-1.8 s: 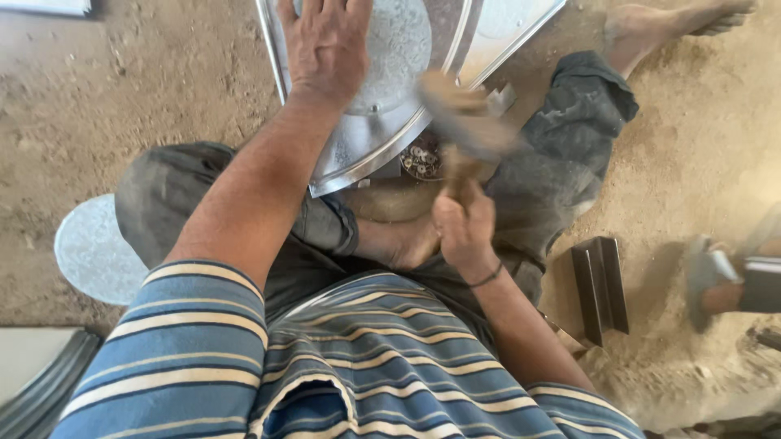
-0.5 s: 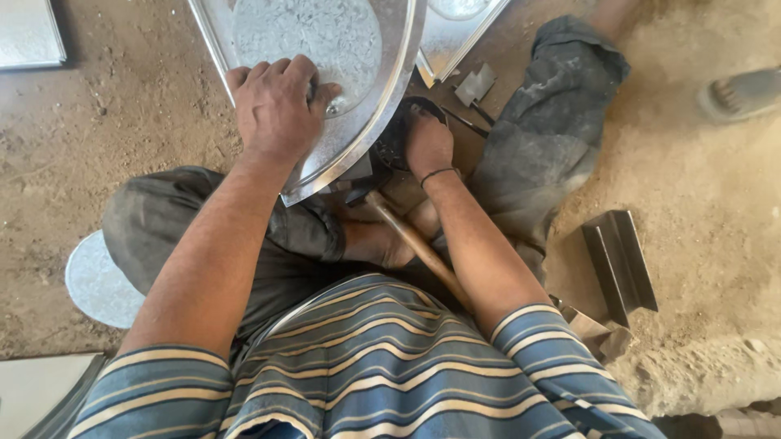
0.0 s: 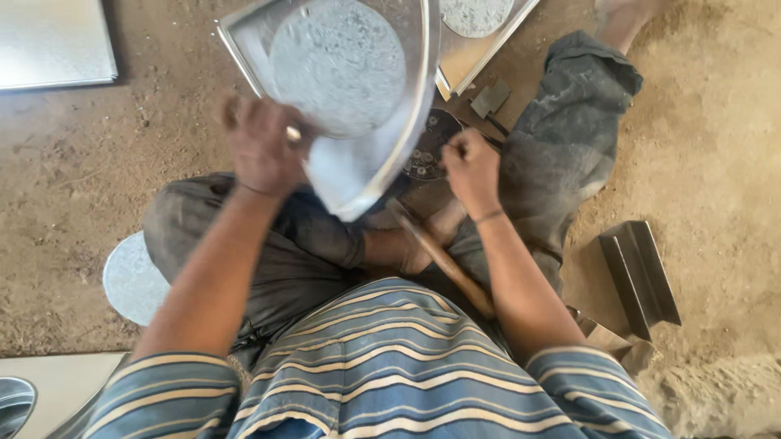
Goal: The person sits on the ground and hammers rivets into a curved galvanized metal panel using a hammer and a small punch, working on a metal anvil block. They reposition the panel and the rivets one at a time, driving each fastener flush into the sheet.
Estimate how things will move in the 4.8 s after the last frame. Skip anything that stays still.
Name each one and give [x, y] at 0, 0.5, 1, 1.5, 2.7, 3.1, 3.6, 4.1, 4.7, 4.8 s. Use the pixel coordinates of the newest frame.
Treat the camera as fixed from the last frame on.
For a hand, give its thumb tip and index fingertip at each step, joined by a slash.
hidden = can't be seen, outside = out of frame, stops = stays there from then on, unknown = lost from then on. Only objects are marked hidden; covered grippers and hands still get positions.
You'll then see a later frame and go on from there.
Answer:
quarter-circle galvanized panel with round patch: [348, 85] [350, 138] [317, 100] [314, 112] [292, 147] stops
wooden-handled hammer: [433, 250] [433, 250] [433, 250] [433, 250] [405, 237] [423, 244] [597, 239] [605, 188] [444, 208] [503, 197]
small steel punch: [294, 134] [310, 135] [328, 137] [336, 144] [280, 141] [349, 106] [357, 118] [349, 101] [357, 109] [350, 102]
left hand: [315, 126]/[302, 121] [320, 192]/[313, 179] [343, 133]/[322, 130] [354, 135]/[327, 136] [279, 109]/[281, 100] [363, 120]/[361, 104] [366, 130]/[370, 111] [366, 116]/[366, 96] stops
right hand: [449, 145]/[452, 145] [504, 188]/[505, 182] [374, 151]/[376, 144] [388, 144]/[390, 135] [411, 244]/[425, 225] [451, 274]/[446, 264] [504, 258]/[484, 246] [605, 259]/[552, 246] [469, 219]/[463, 240] [562, 238]/[502, 251]

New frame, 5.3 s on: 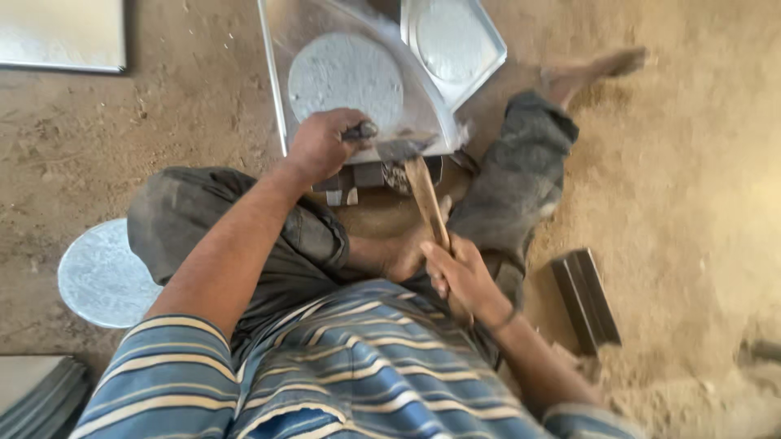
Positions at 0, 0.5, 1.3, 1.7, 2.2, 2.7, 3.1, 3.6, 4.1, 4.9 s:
wooden-handled hammer: [430, 210] [428, 213] [630, 116] [410, 179] [407, 194] [406, 196] [459, 206] [400, 185] [431, 156] [408, 189]
left hand: [365, 140]/[370, 121] [324, 124]/[271, 111] [327, 127]/[300, 121] [329, 121]/[303, 111] [330, 120]/[290, 117] [329, 126]/[294, 124] [327, 128]/[296, 122] [328, 128]/[298, 131] [325, 125]/[292, 112] [325, 127]/[295, 124]
right hand: [430, 238]/[435, 255] [430, 240]/[428, 251] [563, 201]/[538, 194] [417, 202]/[419, 220] [413, 206]/[412, 228] [412, 210]/[409, 229] [435, 223]/[433, 204] [413, 209]/[424, 202] [446, 184]/[448, 190] [418, 209]/[417, 220]

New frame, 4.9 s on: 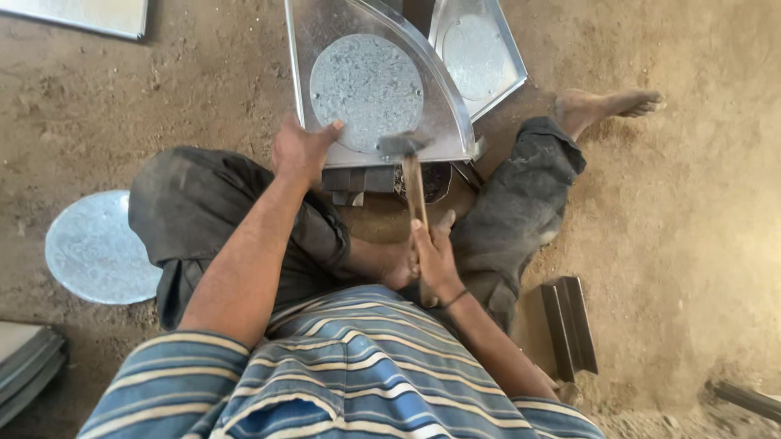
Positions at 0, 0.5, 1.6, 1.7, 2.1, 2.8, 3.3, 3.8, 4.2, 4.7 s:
wooden-handled hammer: [415, 201] [424, 178] [429, 198] [454, 186] [442, 186] [452, 167] [418, 202] [446, 216] [461, 223] [427, 210]
small steel punch: hidden hidden hidden hidden hidden hidden hidden [323, 127] [369, 126] [370, 137]
left hand: [341, 127]/[310, 119] [339, 127]/[311, 116] [341, 125]/[310, 110] [341, 127]/[311, 115] [338, 127]/[310, 115] [341, 128]/[308, 118] [336, 127]/[304, 122] [316, 104]/[316, 91] [381, 144]/[377, 127] [384, 150]/[385, 135]
right hand: [421, 221]/[418, 231] [432, 226]/[443, 231] [433, 224]/[425, 245] [444, 227]/[432, 243] [438, 228]/[434, 234] [451, 204]/[445, 222] [416, 232]/[414, 246] [425, 252]/[425, 262] [446, 254]/[442, 263] [436, 233]/[436, 249]

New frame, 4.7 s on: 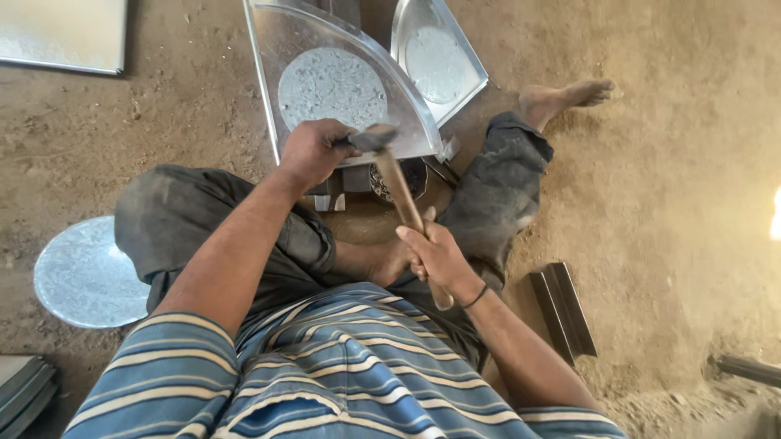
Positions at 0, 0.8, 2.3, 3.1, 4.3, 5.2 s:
wooden-handled hammer: [404, 201] [418, 219] [428, 212] [392, 183] [393, 181] [394, 171]
small steel punch: [343, 141] [360, 132] [321, 129] stops
left hand: [358, 152]/[357, 137] [379, 137]/[359, 127] [325, 142]/[313, 120] [323, 143]/[318, 127] stops
right hand: [415, 222]/[418, 238] [412, 257]/[415, 265] [421, 237]/[423, 241] [388, 193]/[389, 207] [394, 191]/[394, 202] [389, 181]/[391, 195]

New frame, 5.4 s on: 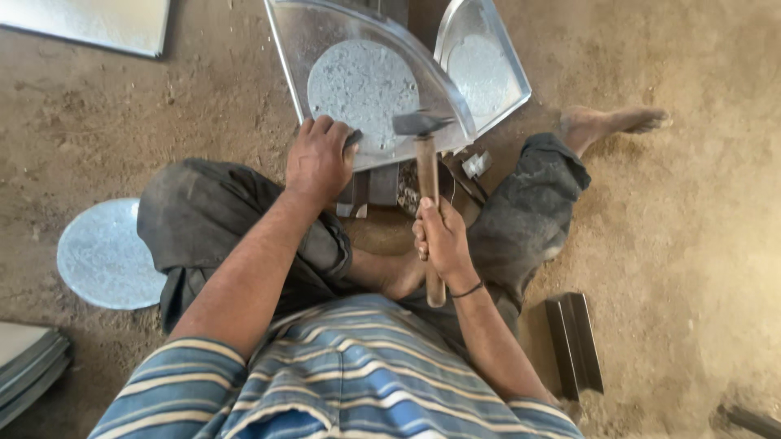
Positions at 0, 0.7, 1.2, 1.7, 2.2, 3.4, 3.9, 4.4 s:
quarter-circle galvanized panel with round patch: [365, 90] [365, 90] [365, 98] [374, 108] [371, 109] [371, 98] stops
wooden-handled hammer: [428, 189] [435, 259] [410, 271] [459, 206] [412, 174] [413, 200] [408, 264] [419, 279]
small steel punch: [353, 139] [379, 131] [370, 122] [376, 91] [379, 94] [377, 94] [375, 130] [368, 134]
left hand: [353, 149]/[348, 133] [390, 153]/[369, 126] [384, 151]/[367, 116] [374, 95]/[367, 85] [365, 95]/[369, 88] [373, 97]/[369, 87] [388, 154]/[370, 129] [388, 145]/[362, 130]
right hand: [420, 203]/[417, 217] [427, 289]/[429, 295] [407, 297]/[422, 301] [442, 235]/[435, 236] [418, 206]/[429, 216] [416, 217]/[413, 228] [412, 295]/[422, 296] [418, 239]/[419, 233]

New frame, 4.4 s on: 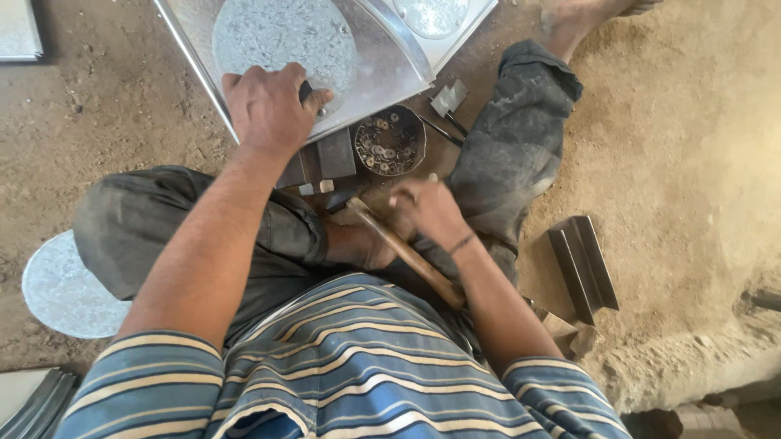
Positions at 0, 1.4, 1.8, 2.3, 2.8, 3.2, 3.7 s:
quarter-circle galvanized panel with round patch: [293, 49] [285, 58] [290, 68] [291, 66] [289, 76] [292, 19] [293, 68]
small steel punch: [305, 91] [178, 98] [263, 173] [273, 163] [285, 152] [297, 80] hidden
left hand: [330, 99]/[298, 87] [208, 80]/[196, 90] [288, 169]/[266, 183] [243, 139]/[270, 110] [269, 146]/[284, 136] [276, 81]/[289, 72] [288, 148]/[295, 132]
right hand: [391, 199]/[392, 191] [449, 180]/[446, 181] [443, 177]/[442, 179] [442, 178]/[439, 174] [397, 209]/[393, 202] [313, 125]/[317, 116] [378, 160]/[369, 159]

